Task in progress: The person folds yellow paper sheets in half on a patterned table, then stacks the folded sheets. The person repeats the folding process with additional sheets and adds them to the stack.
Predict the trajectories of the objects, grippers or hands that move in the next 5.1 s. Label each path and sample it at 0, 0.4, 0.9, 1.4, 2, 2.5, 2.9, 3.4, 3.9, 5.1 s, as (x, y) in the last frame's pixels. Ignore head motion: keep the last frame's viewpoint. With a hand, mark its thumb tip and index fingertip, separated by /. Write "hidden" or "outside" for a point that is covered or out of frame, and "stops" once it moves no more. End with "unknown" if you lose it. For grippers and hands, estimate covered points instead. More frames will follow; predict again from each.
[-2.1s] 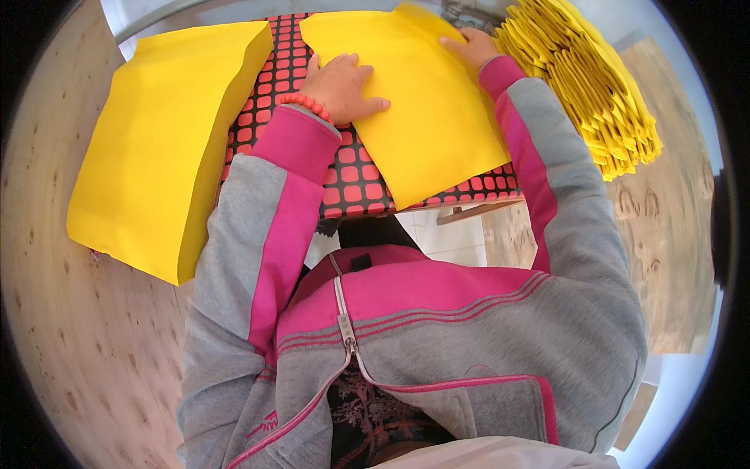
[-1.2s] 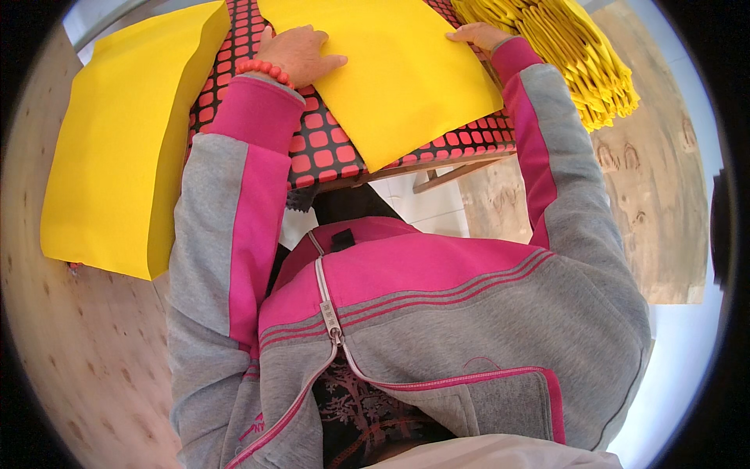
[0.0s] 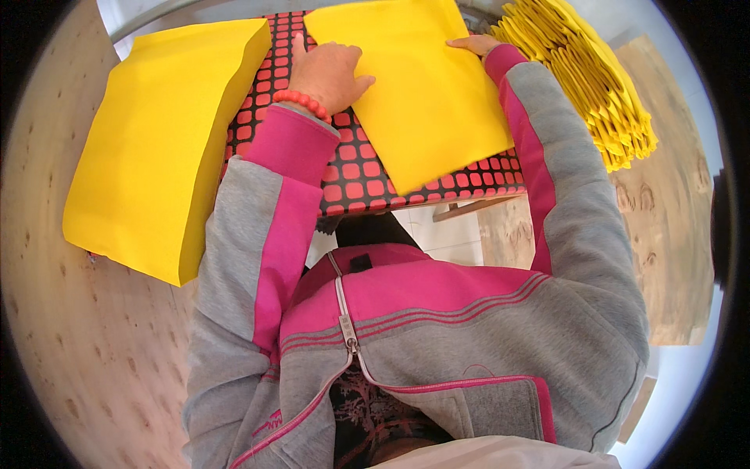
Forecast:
yellow paper sheet: (412, 80) (391, 81) (388, 103) (417, 132) (405, 124) (408, 105) (403, 101) (403, 104) (401, 106) (384, 101)
left hand: (366, 80)/(348, 56) (351, 67)/(332, 41) (427, 187)/(431, 148) (379, 183)/(378, 186) (301, 192)/(326, 168) (285, 127)/(287, 115) (280, 126)/(269, 135) (275, 125)/(267, 128) (270, 126)/(261, 129) (424, 185)/(414, 127)
right hand: (443, 41)/(442, 46) (455, 59)/(448, 57) (467, 112)/(456, 105) (458, 241)/(451, 226) (492, 174)/(486, 150) (498, 124)/(488, 114) (490, 114)/(489, 110) (490, 111)/(495, 93) (487, 115)/(494, 96) (491, 117)/(496, 101)

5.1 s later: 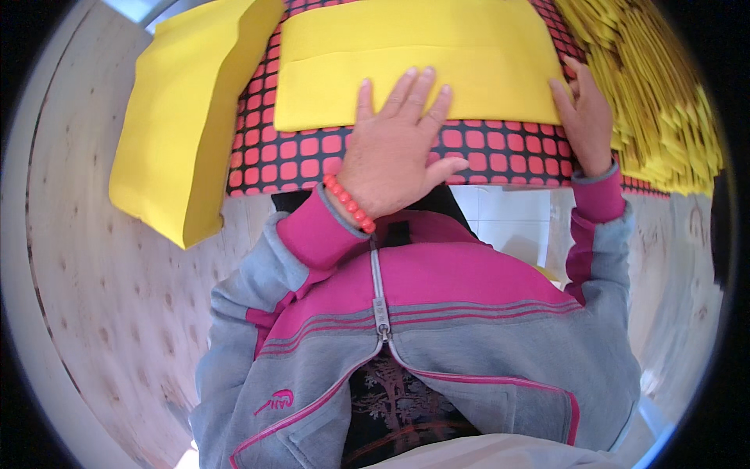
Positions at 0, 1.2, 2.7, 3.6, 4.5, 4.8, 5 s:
yellow paper sheet: (416, 56) (432, 59) (426, 50) (423, 111) (450, 127) (451, 101) (454, 106)
left hand: (456, 160)/(446, 89) (380, 145)/(352, 83) (347, 95)/(378, 78) (366, 186)/(392, 177) (325, 101)/(342, 82) (345, 72)/(340, 37) (380, 204)/(384, 134)
right hand: (556, 85)/(565, 66) (519, 136)/(556, 102) (557, 110)/(544, 84) (397, 264)/(407, 245) (485, 189)/(480, 179) (426, 159)/(421, 144) (412, 162)/(408, 144)

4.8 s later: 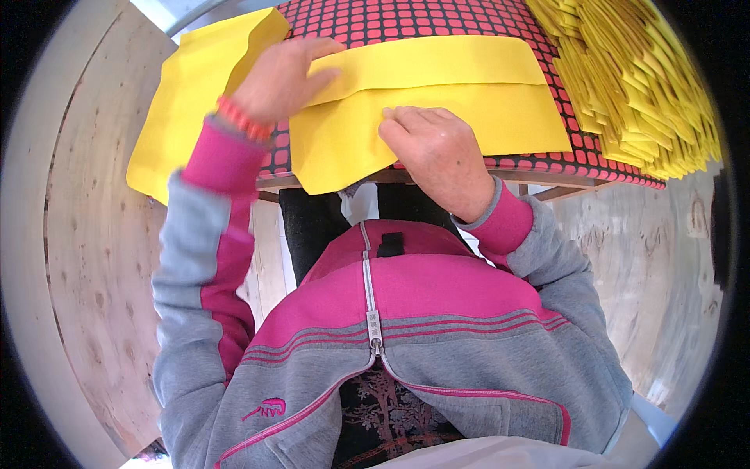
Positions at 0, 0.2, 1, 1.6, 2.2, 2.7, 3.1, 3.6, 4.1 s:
yellow paper sheet: (422, 96) (419, 96) (408, 103) (415, 81) (416, 80) (416, 83) (407, 85) (405, 86) (400, 83)
left hand: (333, 77)/(331, 49) (357, 184)/(359, 123) (302, 161)/(324, 139) (296, 108)/(291, 101) (295, 94)/(291, 91) (290, 92)/(282, 94) (288, 95)/(281, 94) (283, 103)/(275, 94) (423, 133)/(420, 85)
right hand: (399, 145)/(393, 131) (385, 147)/(381, 131) (501, 151)/(477, 121) (536, 98)/(532, 85) (530, 89)/(542, 95) (530, 88)/(540, 75) stops

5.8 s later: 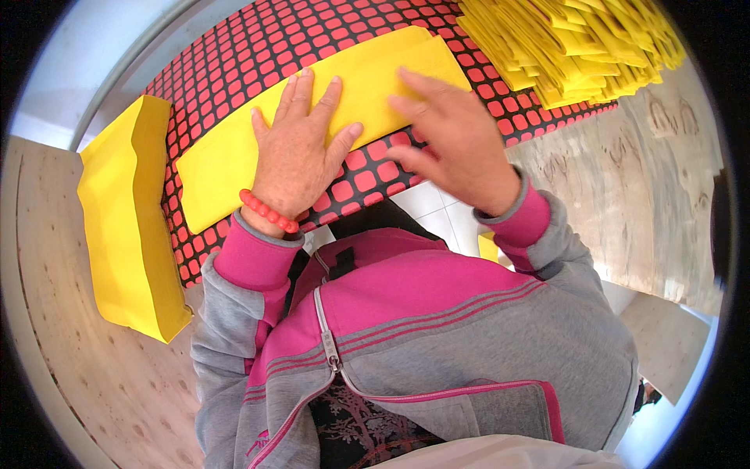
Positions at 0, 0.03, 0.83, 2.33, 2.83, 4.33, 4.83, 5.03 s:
yellow paper sheet: (340, 111) (340, 111) (337, 113) (324, 113) (304, 115) (315, 155) (349, 208) (281, 155)
right hand: (405, 142)/(419, 109) (393, 149)/(405, 115) (442, 109)/(454, 89) (362, 75)/(346, 49) (381, 73)/(369, 42) (435, 123)/(444, 107) (307, 116)/(291, 151) (222, 58)/(213, 88)

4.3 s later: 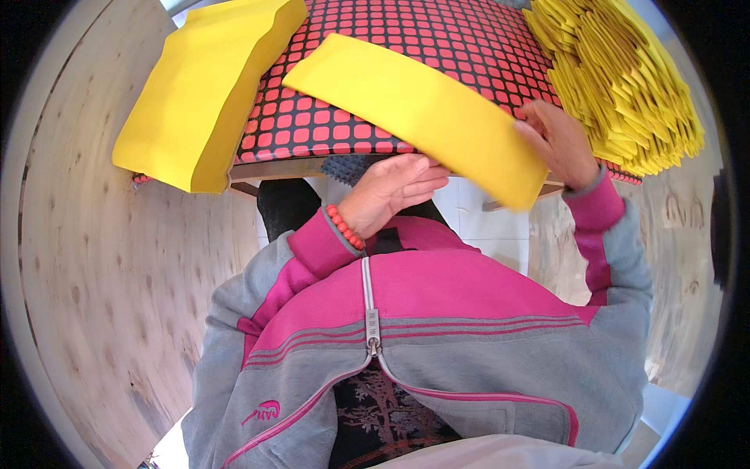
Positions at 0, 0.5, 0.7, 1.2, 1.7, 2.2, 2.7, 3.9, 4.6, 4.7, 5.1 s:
yellow paper sheet: (422, 108) (441, 150) (423, 78) outside (395, 37) (386, 69) (386, 69) (386, 69) (386, 69) (386, 69) (384, 61)
left hand: (421, 161)/(438, 159) (422, 147)/(440, 137) (424, 106)/(434, 85) (386, 18)/(389, 6) (384, 66)/(393, 65) (327, 116)/(325, 126) (402, 142)/(404, 88) (404, 165)/(416, 94) (387, 147)/(397, 99) (381, 178)/(401, 123) (349, 201)/(351, 171)
right hand: (518, 125)/(524, 120) (447, 69)/(415, 90) outside/(395, 12) outside (423, 25)/(406, 28) (452, 49)/(448, 59) (373, 60)/(350, 43) (361, 29)/(347, 16) (362, 46)/(342, 31) (361, 45)/(341, 32) (403, 2)/outside

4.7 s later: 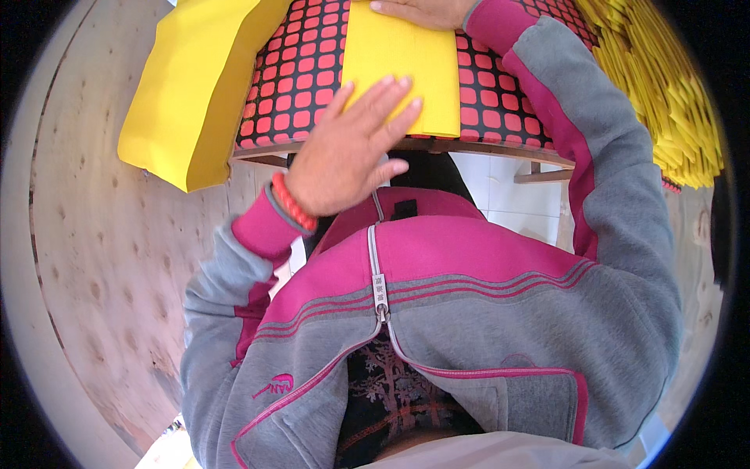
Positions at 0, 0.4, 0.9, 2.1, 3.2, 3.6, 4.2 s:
yellow paper sheet: (402, 41) (401, 24) (402, 33) (444, 74) (584, 180) hidden hidden
left hand: (396, 162)/(418, 101) (359, 189)/(359, 158) (328, 135)/(374, 142) (468, 157)/(481, 156) (386, 84)/(418, 67) unknown
right hand: (372, 8)/outside outside outside (487, 167)/(466, 153) (677, 257)/(680, 196) unknown

